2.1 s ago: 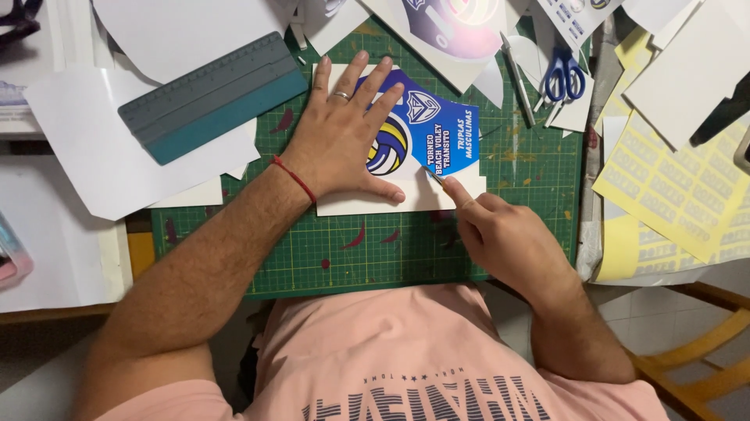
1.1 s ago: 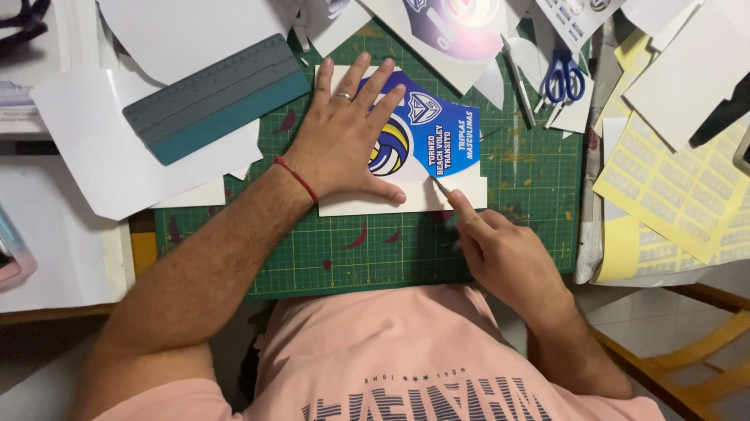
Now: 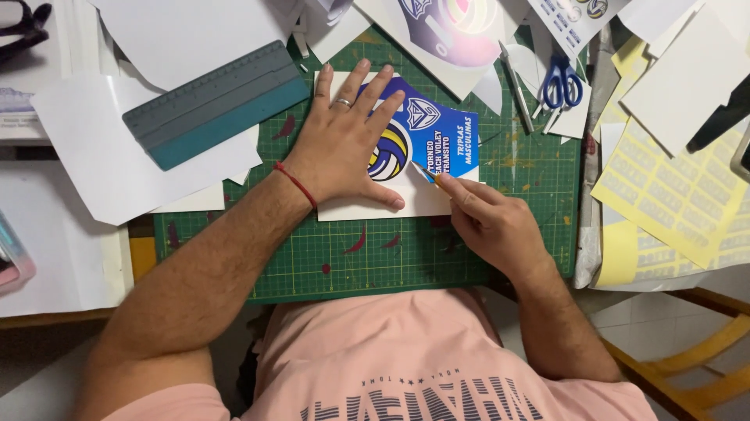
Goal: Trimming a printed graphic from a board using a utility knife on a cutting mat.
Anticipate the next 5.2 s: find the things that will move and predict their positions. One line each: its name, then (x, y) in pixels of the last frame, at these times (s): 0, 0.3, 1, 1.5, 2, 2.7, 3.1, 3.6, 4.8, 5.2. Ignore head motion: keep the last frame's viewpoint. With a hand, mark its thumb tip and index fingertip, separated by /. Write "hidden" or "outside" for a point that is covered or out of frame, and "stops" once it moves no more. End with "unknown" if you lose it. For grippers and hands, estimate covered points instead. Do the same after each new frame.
white board with blue volleyball graphic: (400, 149) (401, 149) (400, 150) (400, 149) (401, 148) (401, 148) (401, 148) (401, 148) (451, 204) (428, 166)
yellow utility knife: (437, 180) (438, 180) (436, 180) (436, 180) (441, 186) (448, 195) (450, 199) (452, 200) (570, 197) (572, 205)
left hand: (401, 210)/(402, 92) (402, 209)/(403, 92) (402, 209)/(401, 92) (402, 210)/(401, 92) (403, 208)/(402, 92) (403, 207)/(401, 91) (404, 207)/(402, 91) (404, 208)/(403, 92) (417, 183)/(375, 120) (379, 204)/(348, 198)
right hand: (454, 204)/(441, 179) (455, 204)/(442, 178) (459, 203)/(439, 173) (458, 214)/(438, 174) (461, 219)/(442, 181) (466, 231)/(450, 189) (467, 234)/(452, 192) (467, 234)/(453, 192) (593, 205)/(548, 199) (507, 243)/(545, 223)

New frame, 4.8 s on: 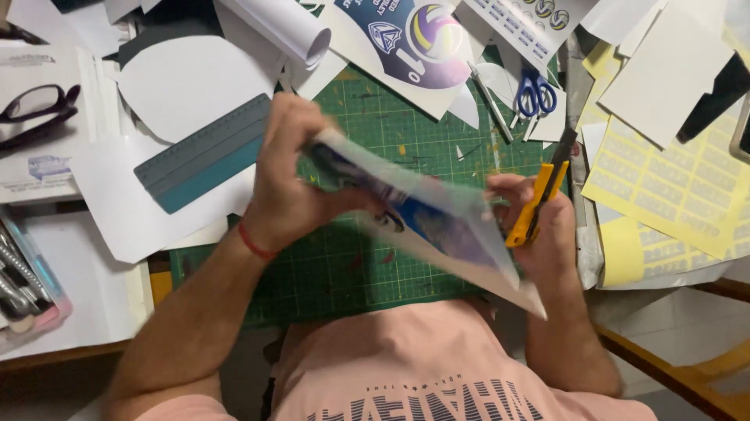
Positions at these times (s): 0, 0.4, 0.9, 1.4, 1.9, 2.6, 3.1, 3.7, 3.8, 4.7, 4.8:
white board with blue volleyball graphic: (422, 216) (403, 183) (412, 181) (406, 173) (417, 207) (376, 181) stops
yellow utility knife: (539, 199) (552, 206) (565, 226) (531, 215) (521, 209) (484, 227) (424, 202) (418, 198) (418, 198) (428, 204) (428, 205)
left hand: (383, 200)/(339, 149) (350, 222)/(328, 220) (349, 218)/(337, 216) (375, 178)/(376, 184) (360, 180)/(353, 170) (359, 165)/(355, 115) (371, 227)/(373, 137) stops
right hand: (558, 205)/(522, 203) (494, 248)/(529, 226) (495, 261)/(540, 250) (476, 240)/(504, 234) (526, 221)/(498, 210) (474, 240)/(480, 209) (441, 219)/(423, 193) (436, 216)/(418, 192) (437, 219)/(416, 190) (451, 231)/(426, 196) (450, 232)/(426, 197)

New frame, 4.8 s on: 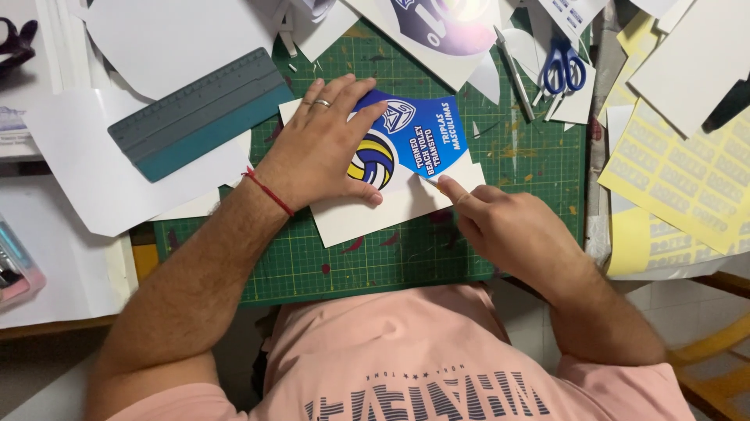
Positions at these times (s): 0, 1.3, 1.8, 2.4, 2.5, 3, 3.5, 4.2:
white board with blue volleyball graphic: (383, 159) (383, 158) (384, 158) (384, 157) (384, 156) (368, 179) (379, 178) (404, 171)
yellow utility knife: (442, 186) (447, 196) (449, 200) (473, 228) (478, 229) (511, 161) (525, 162) (485, 167)
small white board offcut: hidden hidden hidden (463, 180) (463, 180) (472, 174) (539, 150) (562, 159)
left hand: (380, 204)/(383, 104) (382, 202)/(384, 108) (383, 200)/(384, 106) (382, 202)/(382, 106) (381, 201)/(383, 104) (372, 206)/(372, 106) (392, 176)/(362, 119) (391, 145)/(400, 103)
right hand: (463, 216)/(440, 177) (466, 233)/(449, 190) (468, 241)/(450, 195) (496, 263)/(475, 223) (499, 263)/(482, 226) (470, 196)/(511, 168) (519, 176)/(525, 149) (467, 196)/(491, 158)

